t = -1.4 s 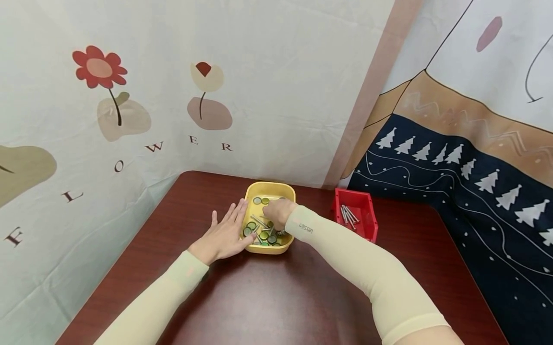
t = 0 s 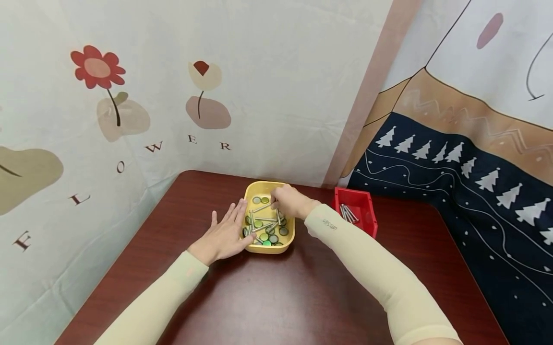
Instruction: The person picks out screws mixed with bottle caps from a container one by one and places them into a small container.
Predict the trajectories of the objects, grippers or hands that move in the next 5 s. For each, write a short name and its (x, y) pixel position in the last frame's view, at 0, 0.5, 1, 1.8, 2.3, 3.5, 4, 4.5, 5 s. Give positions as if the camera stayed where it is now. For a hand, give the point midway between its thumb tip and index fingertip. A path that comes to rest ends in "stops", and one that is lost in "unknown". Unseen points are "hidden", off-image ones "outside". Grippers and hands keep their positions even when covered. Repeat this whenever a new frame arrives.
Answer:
long silver screw: (277, 213) (277, 209) (285, 205) (319, 200) (340, 200) (343, 204) hidden hidden hidden
right hand: (264, 208) (265, 201) (274, 193) (306, 189) (327, 191) (333, 200) (330, 191) (290, 201) (262, 214)

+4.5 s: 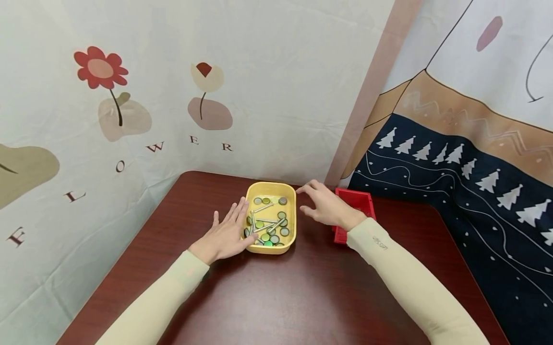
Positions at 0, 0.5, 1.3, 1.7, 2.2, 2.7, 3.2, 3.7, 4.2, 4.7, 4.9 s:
long silver screw: (264, 209) (264, 209) hidden hidden hidden (272, 210) (275, 207) (285, 200) (302, 195) (322, 195) (328, 195)
right hand: (291, 202) (263, 214) (256, 216) (261, 220) (263, 214) (267, 211) (267, 208) (275, 202) (290, 192) (310, 188) (317, 188)

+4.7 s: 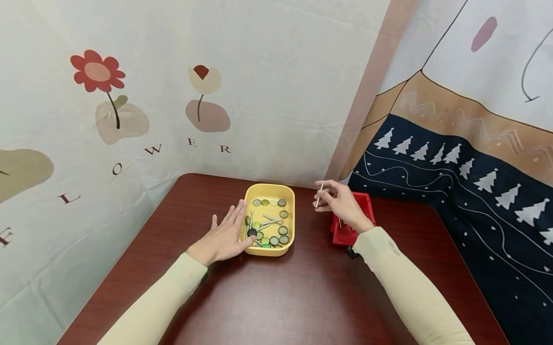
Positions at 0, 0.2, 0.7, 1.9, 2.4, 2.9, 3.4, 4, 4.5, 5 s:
long silver screw: (320, 196) (326, 196) (339, 198) hidden hidden hidden hidden (358, 217) stops
right hand: (308, 189) (315, 189) (330, 191) (343, 203) (339, 200) (332, 197) (319, 198) (295, 201) (273, 206) (259, 208)

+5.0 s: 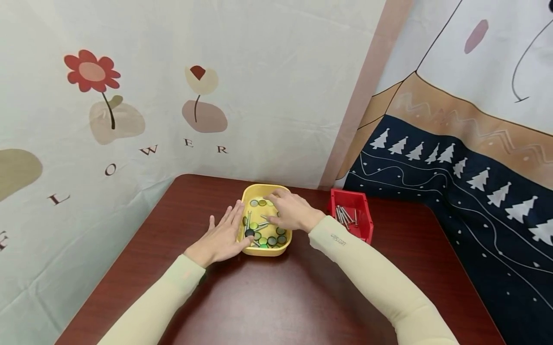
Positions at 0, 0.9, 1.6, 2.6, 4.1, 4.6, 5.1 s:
long silver screw: hidden hidden hidden (267, 215) (300, 210) (317, 211) (333, 206)
right hand: (257, 208) (252, 226) (255, 229) (259, 217) (289, 212) (306, 210) (321, 206)

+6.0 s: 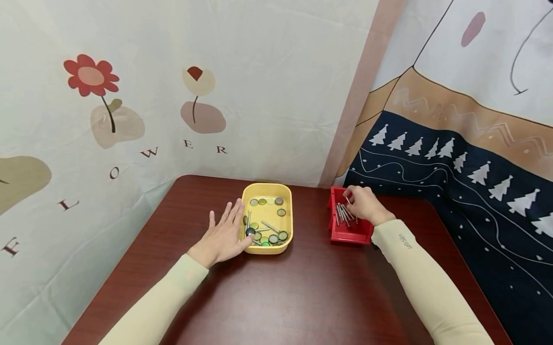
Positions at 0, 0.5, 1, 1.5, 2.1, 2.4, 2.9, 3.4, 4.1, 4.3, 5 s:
right hand: (339, 200) (341, 200) (337, 197) (331, 192) (304, 197) (289, 203) (261, 210) (245, 225) (245, 238) (252, 232) (260, 227)

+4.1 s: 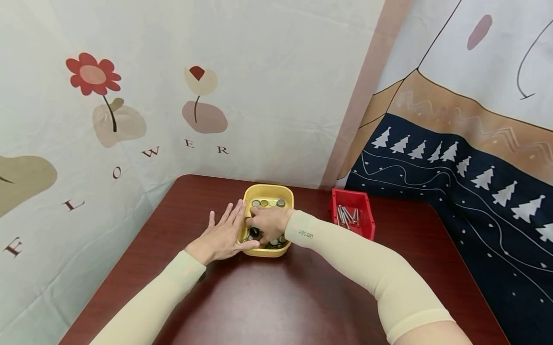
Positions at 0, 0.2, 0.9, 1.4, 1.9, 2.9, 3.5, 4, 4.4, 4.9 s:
long silver screw: hidden hidden hidden hidden (273, 214) (276, 206) (295, 207) (313, 205) (331, 202) (342, 202)
right hand: (245, 239) (253, 233) (261, 228) (263, 224) (260, 216) (266, 206) (283, 204) (301, 201) (319, 198) (332, 197)

